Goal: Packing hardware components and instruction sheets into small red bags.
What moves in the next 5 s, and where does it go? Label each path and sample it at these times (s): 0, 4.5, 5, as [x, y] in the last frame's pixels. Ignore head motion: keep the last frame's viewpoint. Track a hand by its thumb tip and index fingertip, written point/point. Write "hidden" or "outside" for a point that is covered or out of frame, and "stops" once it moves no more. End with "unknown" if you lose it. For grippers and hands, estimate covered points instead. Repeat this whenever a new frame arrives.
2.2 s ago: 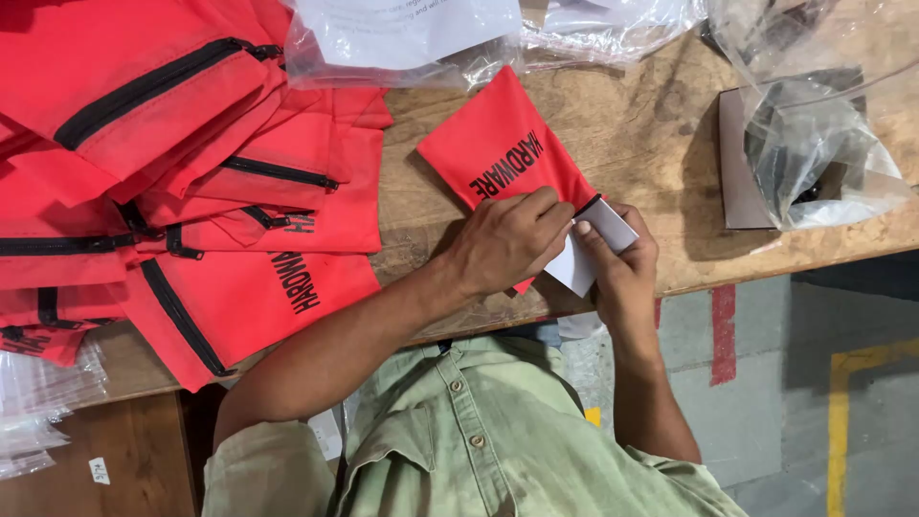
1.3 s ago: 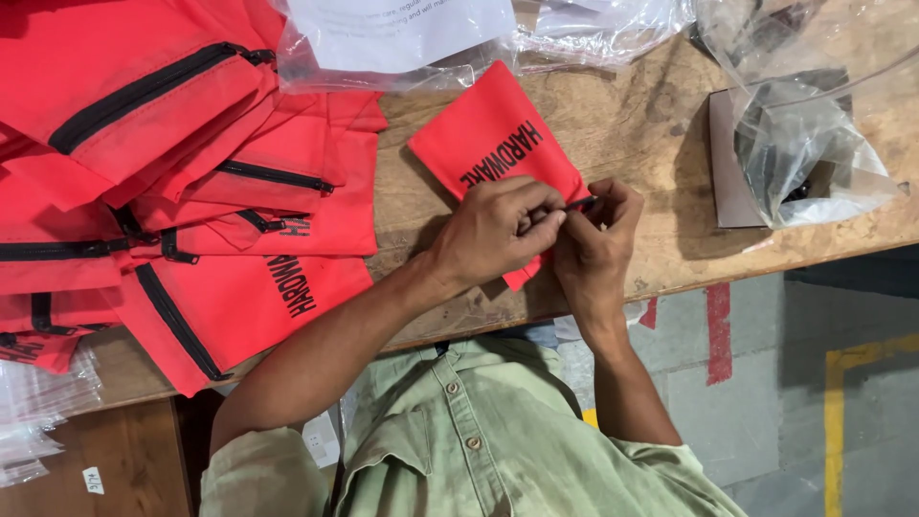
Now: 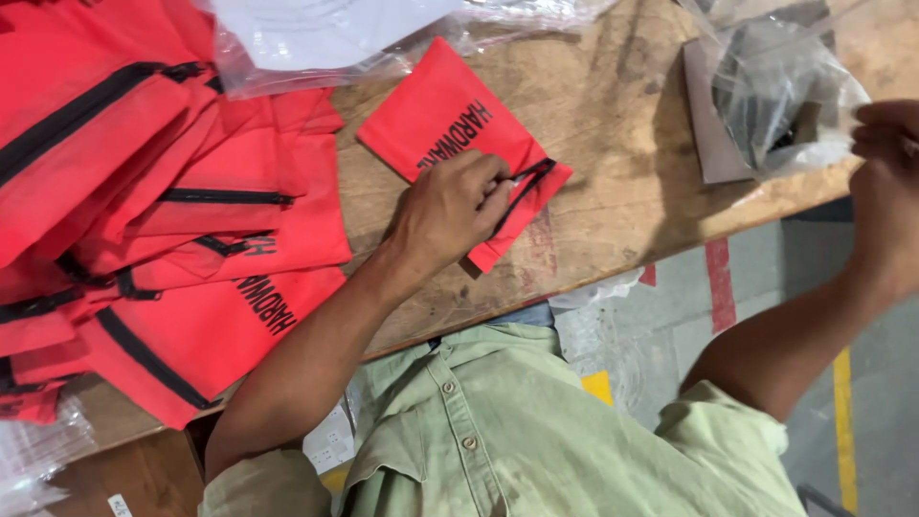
red HARDWARE zipper pouch: [459, 144] [492, 206] [492, 206]
left hand: [507, 188]/[498, 182] [415, 65]/[470, 61] [405, 126]/[422, 132]
right hand: [869, 145]/[848, 130] [460, 50]/[463, 47] [430, 135]/[427, 141]

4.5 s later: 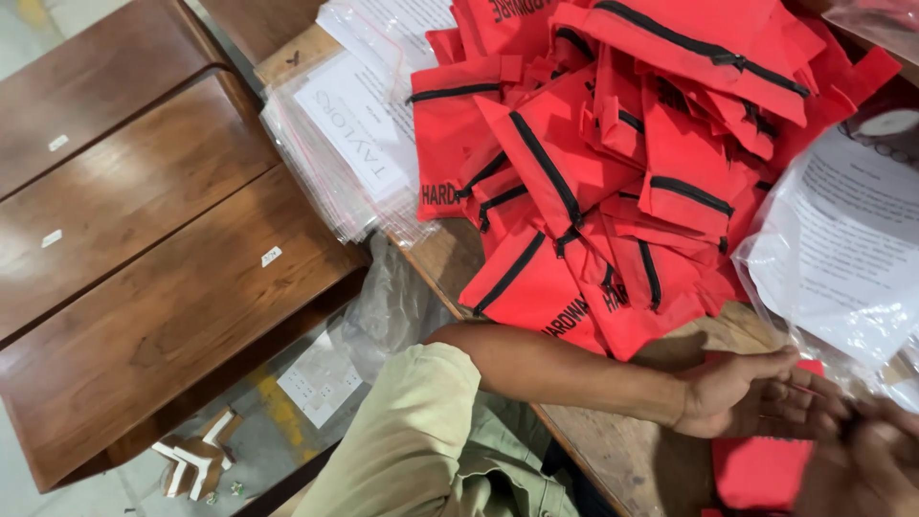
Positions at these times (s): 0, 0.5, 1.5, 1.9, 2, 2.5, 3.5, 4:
handful of small black screws: hidden hidden [754, 393] [764, 393] [764, 394] [765, 395] [762, 398] [787, 425]
left hand: [792, 357]/[823, 402] [732, 360]/[739, 378] [769, 347]/[811, 384] [766, 332]/[830, 388] [769, 340]/[829, 388] [759, 380]/[828, 388] [766, 379]/[824, 396] [797, 403]/[843, 419]
right hand: [876, 410]/[889, 415] [777, 398]/[773, 398] [887, 450]/[867, 418] outside/[866, 445] outside/[867, 443] [918, 456]/[857, 431] outside outside

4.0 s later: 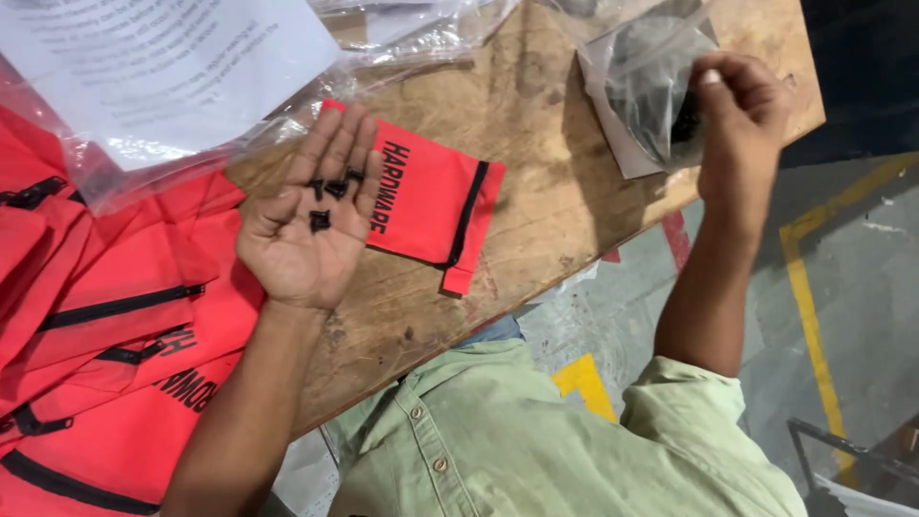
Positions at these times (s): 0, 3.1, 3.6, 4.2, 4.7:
handful of small black screws: [330, 194] [309, 170] [302, 183] [317, 167] [312, 177]
left hand: [290, 193]/[334, 112] [308, 155]/[303, 104] [295, 176]/[298, 98] [305, 149]/[305, 88] [239, 125]/[306, 101]

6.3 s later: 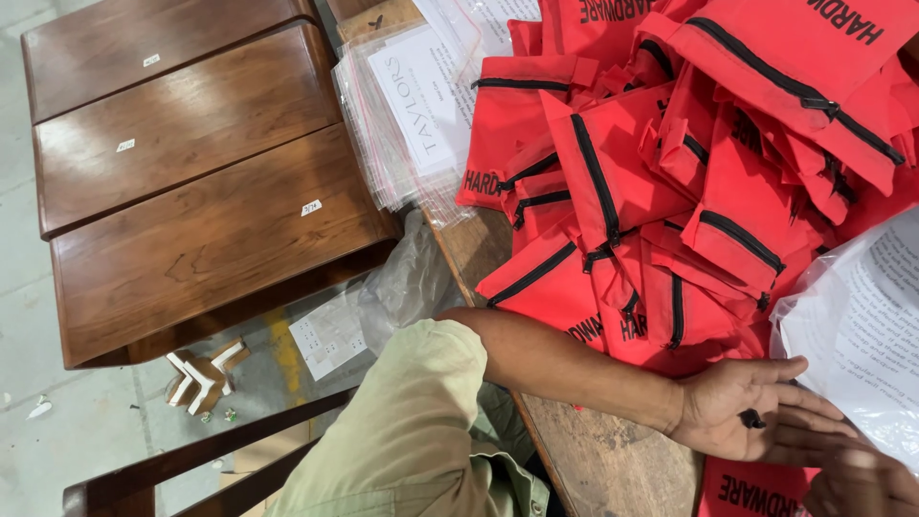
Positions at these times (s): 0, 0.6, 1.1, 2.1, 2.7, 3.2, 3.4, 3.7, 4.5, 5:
handful of small black screws: [752, 419] [745, 425] [742, 427] [816, 466] [859, 489] hidden hidden hidden outside outside
left hand: [803, 361]/[840, 422] [799, 364]/[830, 426] [796, 372]/[828, 430] [803, 372]/[844, 431] [803, 370]/[836, 421] [822, 403]/[851, 422] [836, 404]/[866, 419] [854, 431]/[883, 423] [751, 516]/[808, 505] outside
right hand: [849, 461]/[831, 468] [766, 449]/[777, 427] [754, 447]/[766, 431] [788, 444]/[788, 433] [814, 495]/[808, 477] unknown

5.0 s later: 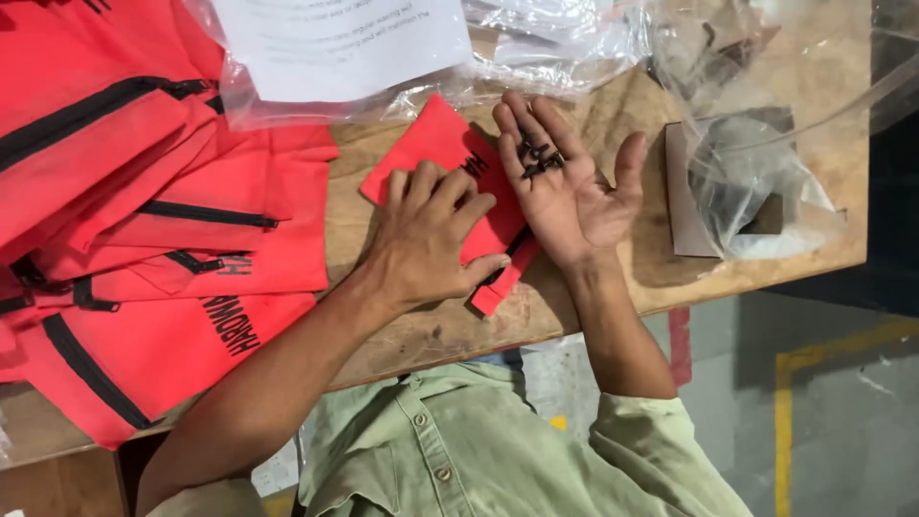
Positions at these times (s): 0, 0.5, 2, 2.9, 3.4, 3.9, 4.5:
red HARDWARE zipper pouch: [457, 187] [439, 182] [448, 190] [439, 167] [470, 178] [485, 184] [469, 183]
handful of small black screws: [538, 157] [525, 155] [525, 159] [530, 239] hidden hidden hidden
left hand: [500, 269]/[487, 207] [489, 254]/[483, 242] [480, 250]/[471, 237] [481, 224]/[465, 192] [409, 202]/[378, 166] [486, 216]/[465, 206] [471, 212]/[438, 212]
right hand: [647, 128]/[537, 98] [638, 128]/[525, 94] [631, 134]/[526, 108] [588, 204]/[521, 208] [517, 90]/[489, 114] [575, 158]/[488, 154] [562, 171]/[468, 158]

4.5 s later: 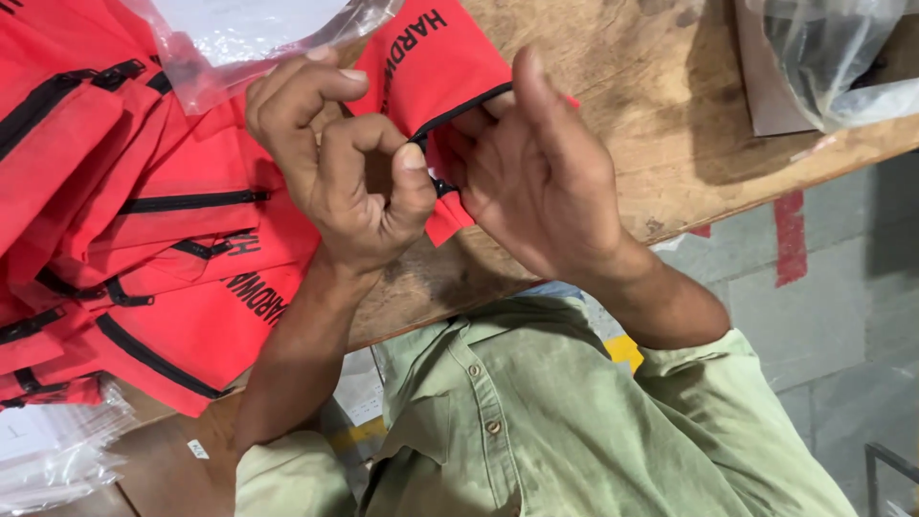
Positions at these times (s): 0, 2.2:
red HARDWARE zipper pouch: [442, 93] [441, 129]
left hand: [420, 141]/[390, 144] [392, 141]/[369, 142]
right hand: [534, 63]/[412, 62] [828, 252]/[840, 256]

